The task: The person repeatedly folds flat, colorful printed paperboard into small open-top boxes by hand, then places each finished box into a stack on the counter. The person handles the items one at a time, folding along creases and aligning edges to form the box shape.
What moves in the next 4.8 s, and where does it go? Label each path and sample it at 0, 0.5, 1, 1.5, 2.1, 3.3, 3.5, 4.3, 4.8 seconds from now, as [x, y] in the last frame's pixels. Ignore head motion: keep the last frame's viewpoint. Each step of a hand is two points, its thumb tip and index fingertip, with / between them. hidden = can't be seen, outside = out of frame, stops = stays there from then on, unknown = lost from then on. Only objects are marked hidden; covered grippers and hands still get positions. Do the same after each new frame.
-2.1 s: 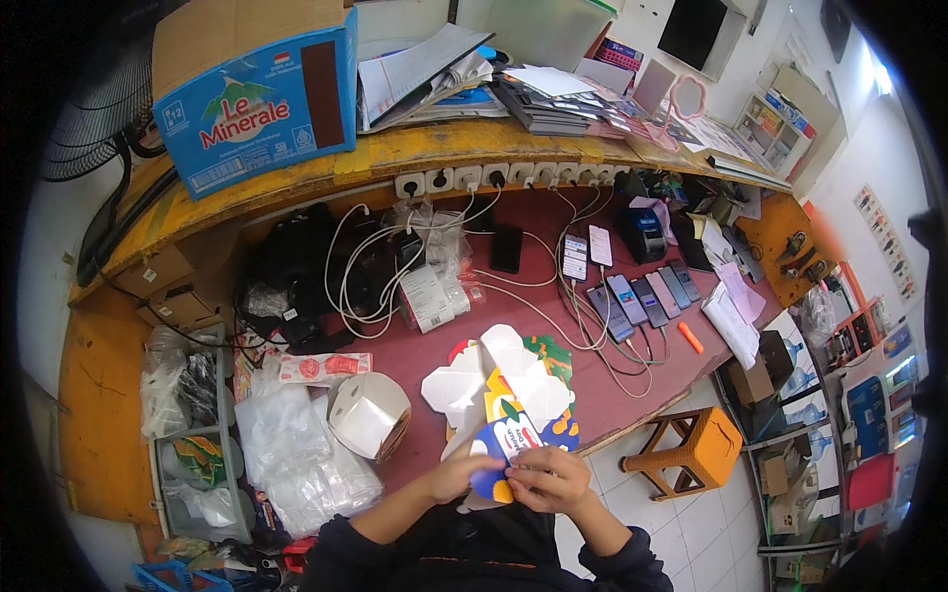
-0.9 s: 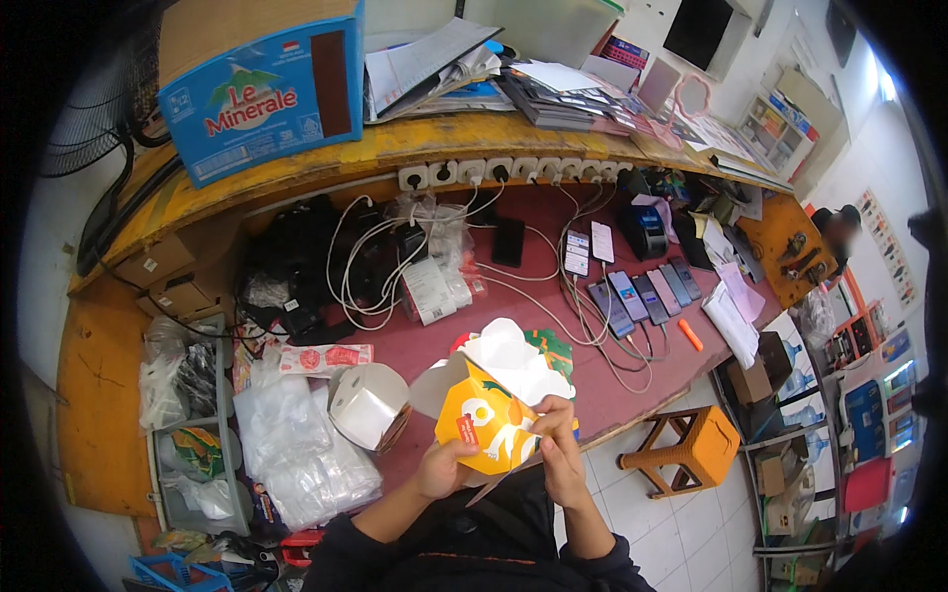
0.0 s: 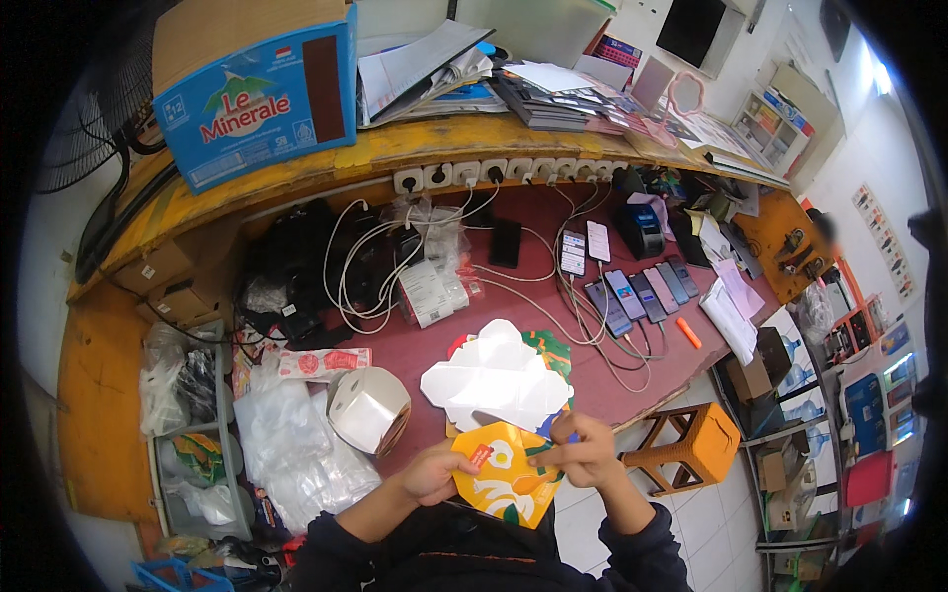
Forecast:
colorful printed paperboard box: [504, 471] [487, 432] [434, 407] [386, 387] [370, 407] stops
colorful printed paperboard box: [495, 380] [495, 380] [495, 380] [495, 380] [495, 380] [516, 402] [557, 419] [574, 428] [547, 424]
left hand: [474, 465]/[498, 439] [497, 436]/[506, 409] [427, 450]/[379, 396] [358, 399]/[348, 361] [338, 387]/[338, 373] [518, 390]/[512, 390] [554, 420]/[538, 411] [544, 432]/[560, 417] [511, 474]/[560, 470]
right hand: [555, 454]/[531, 457] [529, 448]/[535, 399] [477, 368]/[480, 352] [369, 402]/[372, 394] [366, 434]/[352, 401] [564, 426]/[583, 402] [539, 436]/[568, 404] [596, 460]/[605, 465] [586, 473]/[581, 447]

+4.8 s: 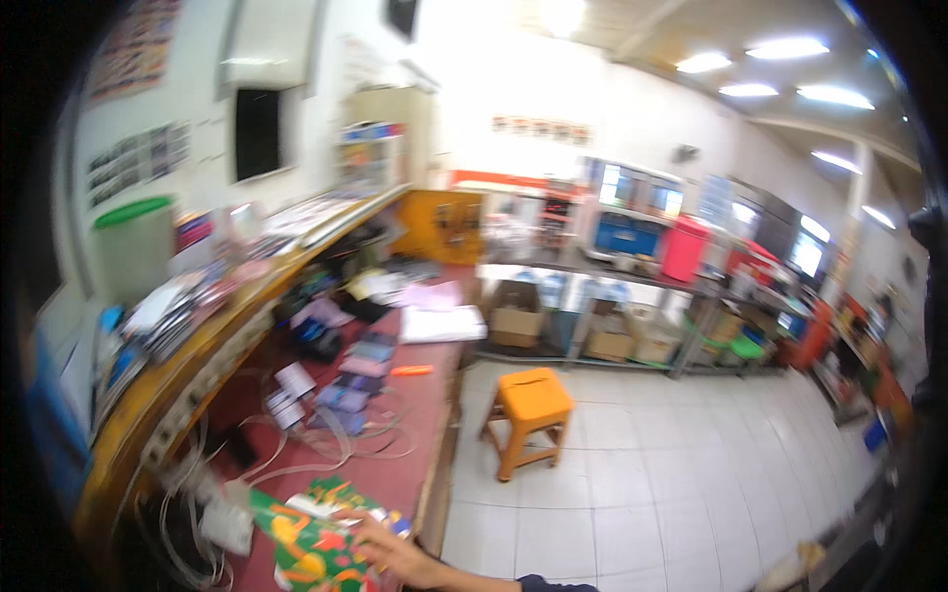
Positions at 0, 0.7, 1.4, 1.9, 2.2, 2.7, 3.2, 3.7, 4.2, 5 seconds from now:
colorful printed paperboard box: [314, 548] [328, 516] [349, 590] outside [317, 569] [328, 568] [305, 562] [301, 567] [339, 580] outside
left hand: outside/[365, 562] [363, 560]/[372, 544] outside/[344, 579] outside/[329, 576] [334, 579]/[314, 552] outside/[349, 573] [290, 563]/[308, 555] outside/[309, 565] outside/[355, 583] outside/[349, 581]
right hand: [360, 553]/[345, 541] [386, 543]/[346, 514] [363, 561]/[337, 557] [348, 572]/[323, 565] [332, 554]/[309, 530] [336, 548]/[308, 519] [337, 564]/[344, 558] [332, 560]/[329, 548] [333, 559]/[312, 543] [363, 563]/[341, 578]

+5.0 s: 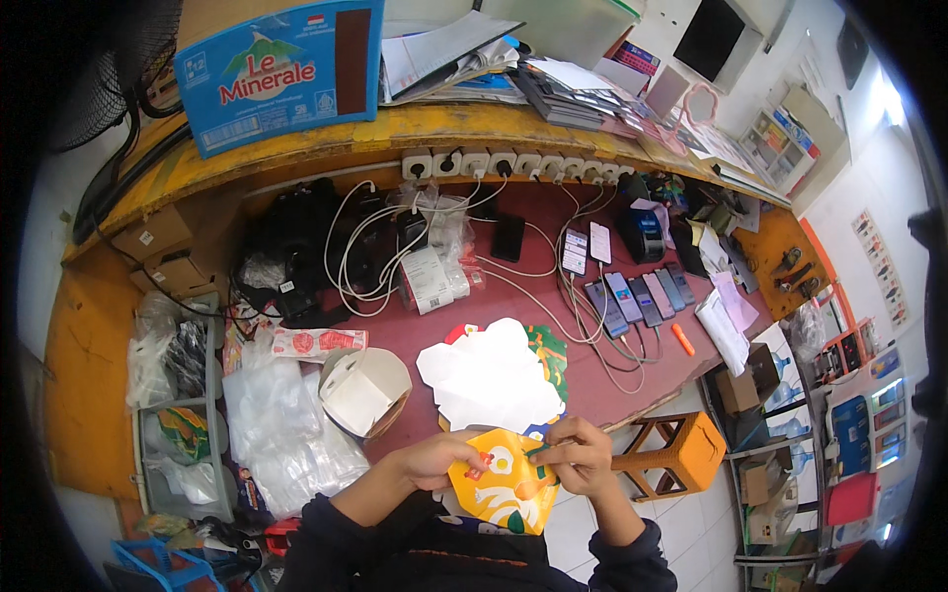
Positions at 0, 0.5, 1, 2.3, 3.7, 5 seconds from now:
colorful printed paperboard box: [501, 480] [483, 412] [435, 394] [368, 392] stops
colorful printed paperboard box: [490, 376] [490, 376] [490, 376] [490, 376] [559, 361] [560, 413]
left hand: [488, 467]/[514, 450] [509, 446]/[517, 432] [422, 435]/[417, 404] [321, 377]/[330, 359] [511, 393]/[511, 385] [489, 470]/[524, 436]
right hand: [554, 459]/[530, 454] [524, 412]/[530, 385] [500, 359]/[497, 344] [351, 413]/[346, 386] [544, 417]/[575, 384] [539, 449]/[567, 393]

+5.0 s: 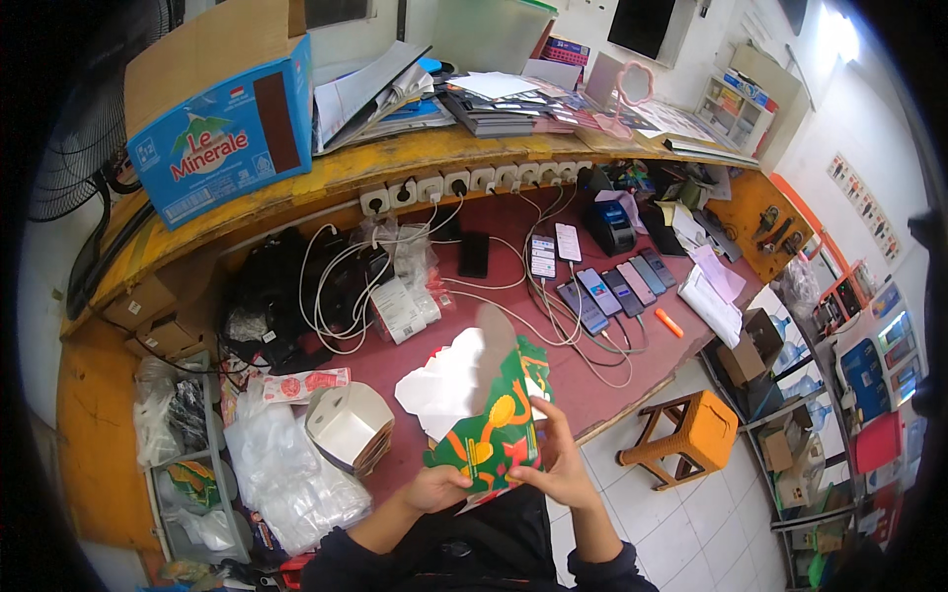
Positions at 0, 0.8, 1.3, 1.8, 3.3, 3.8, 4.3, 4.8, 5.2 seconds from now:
colorful printed paperboard box: [492, 422] [497, 482] [492, 436] [495, 468] [484, 472] [481, 473] [473, 473] [475, 426] [450, 424]
left hand: [467, 484]/[499, 447] [469, 484]/[498, 460] [500, 487]/[518, 454] [479, 506]/[496, 485] [460, 474]/[479, 452] [457, 470]/[476, 449] [457, 463]/[473, 441] [508, 469]/[521, 456] [433, 456]/[432, 443]
right hand: [510, 458]/[530, 399] [545, 471]/[530, 466] [534, 446]/[529, 430] [526, 449]/[524, 418] [519, 437]/[513, 413] [518, 453]/[509, 442] [513, 490]/[501, 461] [514, 423]/[511, 408] [506, 386]/[515, 367]

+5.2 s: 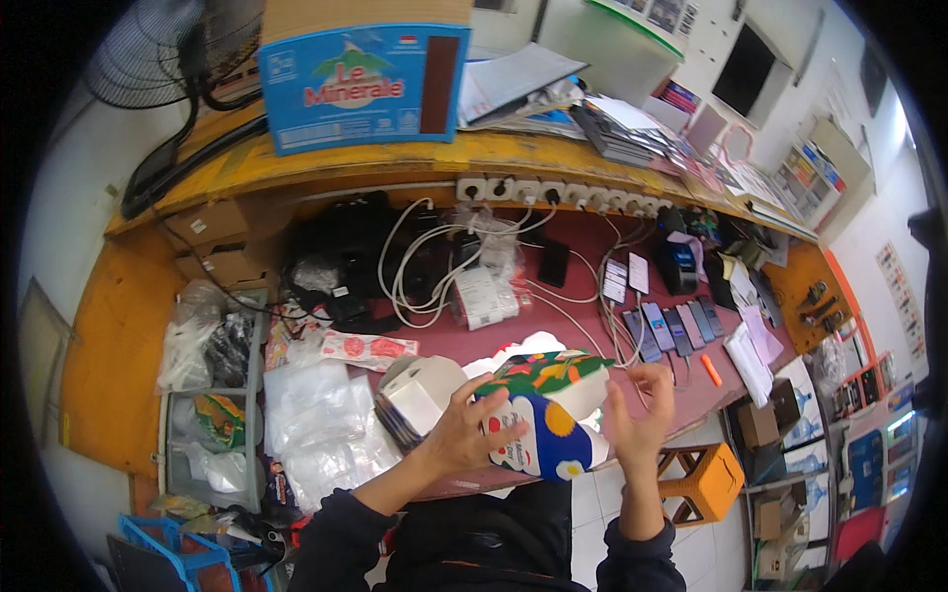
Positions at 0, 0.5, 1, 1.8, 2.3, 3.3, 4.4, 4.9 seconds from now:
colorful printed paperboard box: [542, 414] [449, 393] [443, 386] [438, 386] [435, 391] [431, 379] stops
colorful printed paperboard box: [511, 355] [511, 355] [511, 355] [511, 355] [511, 355] [553, 392] [566, 408] [579, 435]
left hand: [512, 443]/[532, 428] [411, 366]/[415, 331] [391, 363]/[407, 352] [391, 376]/[393, 356] [389, 377]/[387, 353] [541, 422]/[537, 419] [542, 428]/[562, 412] [535, 471]/[557, 450]
right hand: [604, 388]/[615, 374] [436, 412]/[422, 380] [437, 415]/[429, 375] [425, 411]/[431, 405] [416, 419]/[409, 396] [599, 426]/[606, 410] [588, 437]/[593, 428] [594, 431]/[613, 382]

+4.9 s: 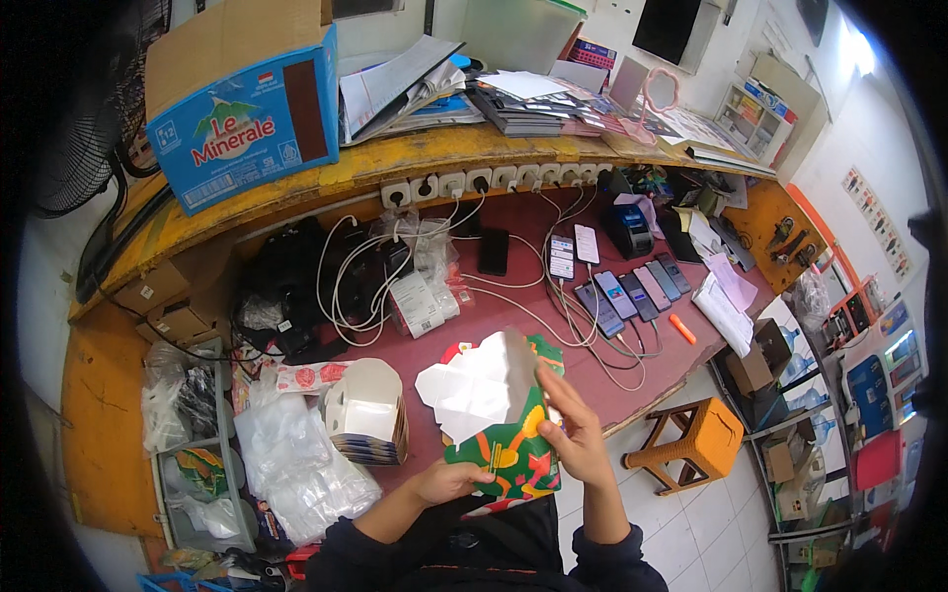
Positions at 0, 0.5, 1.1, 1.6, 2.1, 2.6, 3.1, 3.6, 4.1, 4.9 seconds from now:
colorful printed paperboard box: [504, 441] [507, 477] [501, 426] [493, 467] [488, 422] [468, 437] [476, 476] [473, 496] [459, 446] [436, 395]
left hand: [485, 476]/[508, 450] [486, 465]/[510, 448] [514, 478]/[533, 438] [482, 486]/[503, 464] [469, 431]/[483, 419] [457, 481]/[481, 451] [459, 477]/[478, 456] [453, 487]/[480, 462] [486, 475]/[500, 460] [418, 433]/[424, 414]
right hand: [530, 431]/[542, 375] [560, 460]/[540, 458] [545, 433]/[539, 416] [519, 458]/[515, 426] [525, 439]/[536, 449] [500, 467]/[511, 420] [516, 460]/[501, 452] [525, 482]/[496, 481] [519, 464]/[516, 428] [418, 409]/[395, 382]

